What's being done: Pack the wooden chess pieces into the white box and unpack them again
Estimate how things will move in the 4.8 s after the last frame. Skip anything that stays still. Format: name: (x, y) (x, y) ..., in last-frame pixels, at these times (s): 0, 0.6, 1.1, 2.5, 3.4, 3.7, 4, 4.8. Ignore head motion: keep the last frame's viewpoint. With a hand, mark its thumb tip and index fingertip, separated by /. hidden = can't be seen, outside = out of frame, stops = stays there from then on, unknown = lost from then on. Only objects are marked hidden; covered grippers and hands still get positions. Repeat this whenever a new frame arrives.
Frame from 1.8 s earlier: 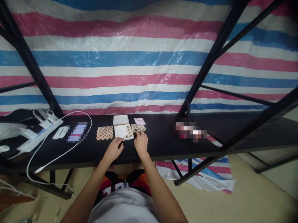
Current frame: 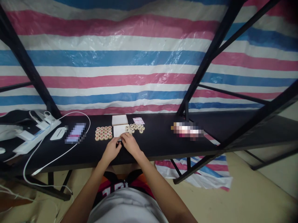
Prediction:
round wooden chess piece: (141, 131) (141, 131) (141, 132) (117, 137) (122, 138) (122, 138) (122, 138) hidden
round wooden chess piece: (133, 131) (133, 131) (133, 131) (133, 131) (133, 132) (133, 133) (134, 131) (125, 134)
left hand: (120, 144)/(122, 139) (120, 144)/(122, 139) (121, 144)/(123, 138) (115, 141)/(117, 141) (120, 144)/(123, 140) stops
right hand: (124, 139)/(120, 138) (133, 138)/(129, 134) (139, 138)/(138, 132) (117, 140)/(117, 141) (137, 137)/(132, 131) (135, 136)/(134, 134) (135, 133)/(133, 132) (123, 135)/(124, 136)

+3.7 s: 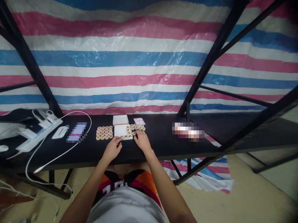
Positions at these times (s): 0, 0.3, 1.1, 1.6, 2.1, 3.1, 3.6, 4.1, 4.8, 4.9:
round wooden chess piece: (134, 133) (135, 131) (126, 133) (126, 133) (126, 132) (126, 133) (126, 133) (126, 133) hidden hidden
right hand: (135, 136)/(134, 134) (135, 133)/(134, 132) (124, 134)/(125, 135) (125, 134)/(125, 135) (125, 134)/(125, 134) (136, 134)/(132, 129) (135, 136)/(131, 129) (136, 135)/(132, 130) (134, 131)/(132, 130) (131, 131)/(129, 130)

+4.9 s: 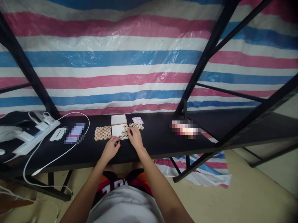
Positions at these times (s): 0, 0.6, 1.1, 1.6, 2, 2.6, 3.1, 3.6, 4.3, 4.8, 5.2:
round wooden chess piece: (129, 129) (127, 131) (121, 133) (120, 134) (120, 134) (119, 135) (119, 135) (119, 135) hidden hidden hidden
round wooden chess piece: hidden hidden (135, 127) (135, 127) (135, 127) (135, 127) (135, 127) (132, 127) (115, 132) stops
right hand: (129, 131)/(128, 129) (127, 132)/(126, 131) (120, 133)/(120, 134) (120, 135)/(120, 136) (120, 135)/(121, 136) (135, 130)/(132, 125) (135, 132)/(134, 128) (132, 130)/(131, 129) (115, 135)/(115, 134) stops

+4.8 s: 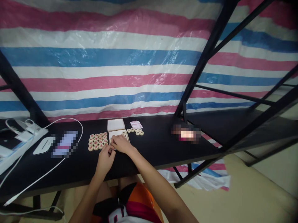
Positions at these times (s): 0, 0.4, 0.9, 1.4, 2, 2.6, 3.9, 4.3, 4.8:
round wooden chess piece: (142, 133) (142, 133) (142, 133) (141, 133) (142, 136) (118, 139) hidden hidden hidden
round wooden chess piece: (138, 133) (138, 133) (138, 133) (138, 133) (138, 133) (138, 133) (135, 132) (122, 136) (117, 139)
right hand: (111, 142)/(112, 142) (112, 141)/(111, 141) (114, 140)/(112, 141) (141, 138)/(139, 132) (144, 137)/(143, 137) (119, 138)/(118, 139) (135, 133)/(133, 130) (122, 137)/(120, 137) (117, 138)/(115, 138)

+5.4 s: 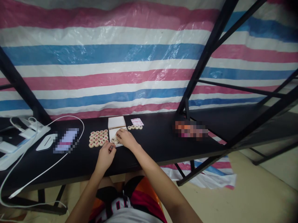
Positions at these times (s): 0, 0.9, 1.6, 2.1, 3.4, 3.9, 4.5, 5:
round wooden chess piece: (133, 127) (133, 127) (133, 127) (133, 127) (133, 128) (133, 129) (132, 129) (119, 132)
right hand: (118, 136)/(116, 136) (114, 137)/(115, 138) (116, 135)/(112, 134) (116, 135)/(112, 134) (134, 131)/(132, 128) (133, 130)/(133, 129) (133, 130)/(132, 129) (120, 134)/(118, 134)

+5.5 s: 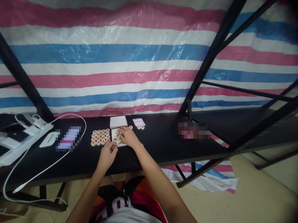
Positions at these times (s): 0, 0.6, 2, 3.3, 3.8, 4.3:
round wooden chess piece: (121, 132) (117, 134) stops
right hand: (122, 135)/(118, 132) (117, 137)/(117, 139) (114, 137)/(117, 138) (115, 136)/(116, 136) (116, 137)/(115, 137) (120, 134)/(116, 135)

